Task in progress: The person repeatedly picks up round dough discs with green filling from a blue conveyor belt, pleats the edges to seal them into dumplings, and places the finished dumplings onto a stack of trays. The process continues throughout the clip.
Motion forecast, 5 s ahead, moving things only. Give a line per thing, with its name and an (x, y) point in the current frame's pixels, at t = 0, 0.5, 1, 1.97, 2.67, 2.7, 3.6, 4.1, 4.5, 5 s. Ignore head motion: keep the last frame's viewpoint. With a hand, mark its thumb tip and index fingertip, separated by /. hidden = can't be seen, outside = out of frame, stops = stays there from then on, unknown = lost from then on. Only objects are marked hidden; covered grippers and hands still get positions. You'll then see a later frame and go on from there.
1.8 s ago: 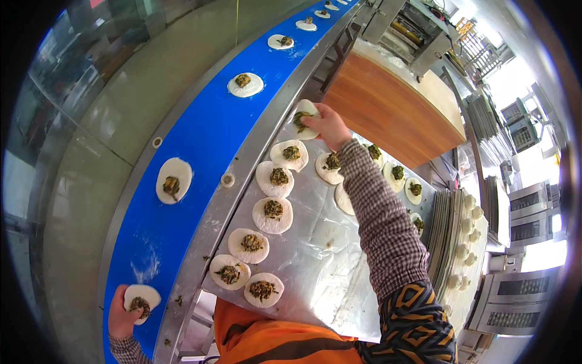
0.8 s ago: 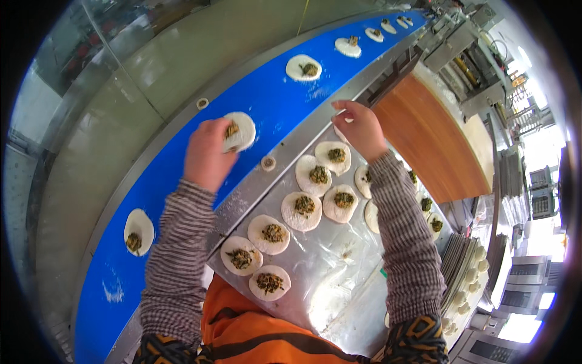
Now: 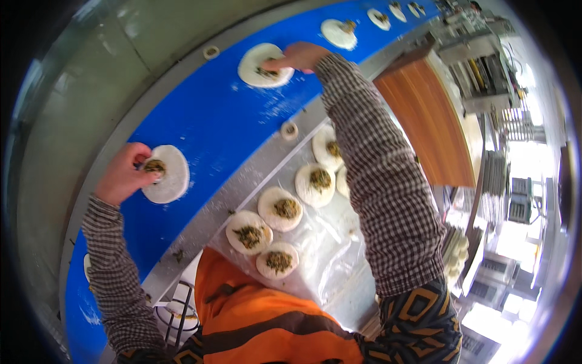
dough disc with green filling: (164, 173) (134, 226) (310, 235) stops
dough disc with green filling: (266, 66) (335, 215) (341, 218) (337, 214) stops
dough disc with green filling: (339, 34) (339, 34) (339, 34) (154, 178) (250, 300) (278, 307) (302, 276) stops
dough disc with green filling: (379, 18) (379, 18) (379, 18) (265, 80) (369, 247) (367, 254) (336, 250) stops
dough disc with green filling: (397, 12) (397, 12) (397, 12) (397, 12) (397, 12) (397, 12) (194, 142) (150, 196) (121, 231) (183, 278)
dough disc with green filling: hidden hidden hidden (379, 14) (379, 14) (379, 14) (379, 14) (261, 87) (217, 119) (390, 233)
left hand: (152, 177)/(149, 155) (140, 229)/(135, 203) (310, 234)/(310, 217) (146, 182)/(139, 152) (208, 298)/(215, 262) (242, 305)/(253, 272) (176, 141)/(190, 115) (142, 206)/(135, 184) (106, 231)/(103, 214) (167, 273)/(166, 239)
right hand: (260, 71)/(282, 65) (319, 203)/(325, 173) (337, 216)/(348, 205) (270, 75)/(283, 50) (360, 249)/(367, 224) (362, 257)/(367, 233) (342, 87)/(338, 64) (269, 78)/(270, 72) (207, 125)/(225, 104) (377, 226)/(385, 207)

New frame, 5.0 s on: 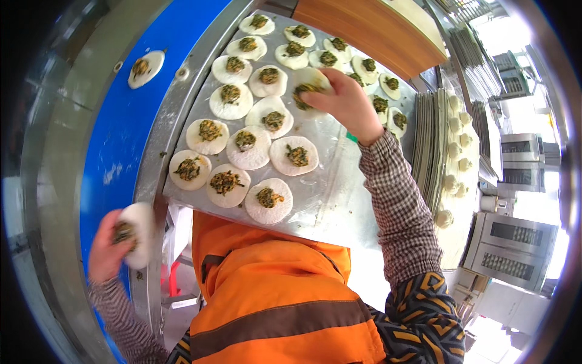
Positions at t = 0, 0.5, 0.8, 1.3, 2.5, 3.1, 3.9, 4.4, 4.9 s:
dough disc with green filling: (135, 235) (245, 215) (307, 202) stops
dough disc with green filling: (311, 91) (311, 125) stops
dough disc with green filling: (145, 69) (145, 69) (145, 69) (108, 210) (336, 223) stops
dough disc with green filling: hidden hidden hidden hidden outside outside (161, 42) (127, 83) (97, 157)
dough disc with green filling: hidden hidden hidden hidden outside outside outside (183, 42) (150, 82)
left hand: (132, 244)/(125, 213) (319, 204)/(317, 198) (152, 165)/(136, 148) (107, 220)/(96, 208) (336, 225)/(334, 206) (189, 72)/(183, 64) (164, 53)/(155, 47) (134, 113)/(130, 99) (83, 179)/(93, 167)
right hand: (300, 98)/(305, 80) (315, 126)/(319, 115) (334, 123)/(341, 105) (289, 123)/(285, 107) (349, 223)/(343, 214) (369, 190)/(370, 181) (317, 95)/(314, 88) (178, 31)/(173, 25) (141, 83)/(157, 70)

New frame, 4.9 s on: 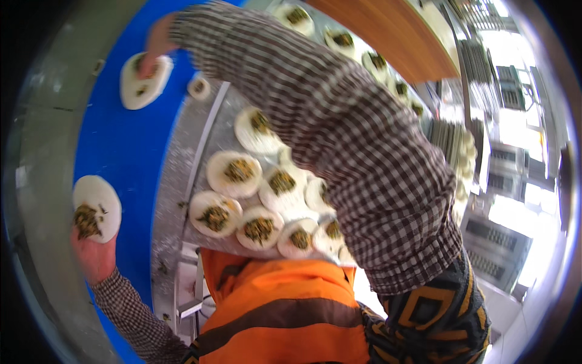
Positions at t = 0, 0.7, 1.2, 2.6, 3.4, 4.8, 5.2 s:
dough disc with green filling: (96, 209) (333, 203) (364, 189) hidden (365, 189) stops
dough disc with green filling: (145, 79) (380, 201) (356, 221) hidden (360, 224) stops
dough disc with green filling: outside outside outside (119, 307) (111, 340) hidden hidden
dough disc with green filling: outside outside outside (123, 237) (360, 152) hidden hidden
dough disc with green filling: hidden hidden hidden (151, 9) (151, 9) (108, 259) (120, 291)
left hand: (79, 222)/(84, 199) (290, 185)/(299, 156) (363, 190)/(362, 175) (120, 299)/(103, 289) (95, 324)/(89, 312) (118, 280)/(97, 276) (120, 301)/(105, 292)
right hand: (136, 87)/(155, 65) (397, 201)/(389, 186) (359, 226)/(362, 214) (120, 239)/(119, 211) (361, 156)/(361, 138) (329, 166)/(320, 146) (186, 96)/(185, 83)

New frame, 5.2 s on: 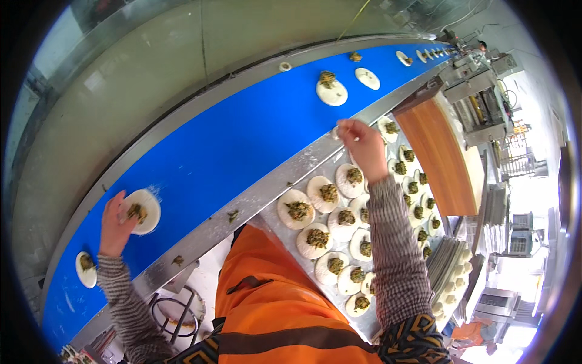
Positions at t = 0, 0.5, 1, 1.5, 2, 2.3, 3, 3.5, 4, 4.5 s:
dough disc with green filling: (140, 211) (105, 250) (116, 218) (114, 189) (382, 250) (393, 284) hidden hidden hidden (406, 284)
dough disc with green filling: (331, 90) (293, 112) (213, 140) (314, 227) (404, 299) (376, 311) (371, 314) stops
dough disc with green filling: (404, 58) (404, 58) (404, 58) (404, 58) (404, 58) (404, 58) (404, 58) (211, 155) (169, 186) hidden
dough disc with green filling: (421, 56) (421, 56) (421, 56) (421, 56) (421, 56) (421, 56) (421, 56) (326, 96) (280, 113) (373, 228)
left hand: (132, 217)/(126, 198) (103, 256)/(99, 243) (109, 219)/(113, 206) (95, 184)/(109, 172) (384, 241)/(388, 232) (395, 280)/(394, 277) (347, 202)/(354, 183) (208, 168)/(201, 150) (128, 201)/(131, 181) (120, 198)/(122, 194)
right hand: (341, 131)/(340, 124) (291, 113)/(295, 99) (216, 141)/(224, 134) (148, 169)/(153, 161) (397, 294)/(401, 286) (376, 313)/(379, 308) (396, 244)/(402, 233) (342, 96)/(332, 80) (275, 114)/(279, 111) (330, 238)/(354, 209)

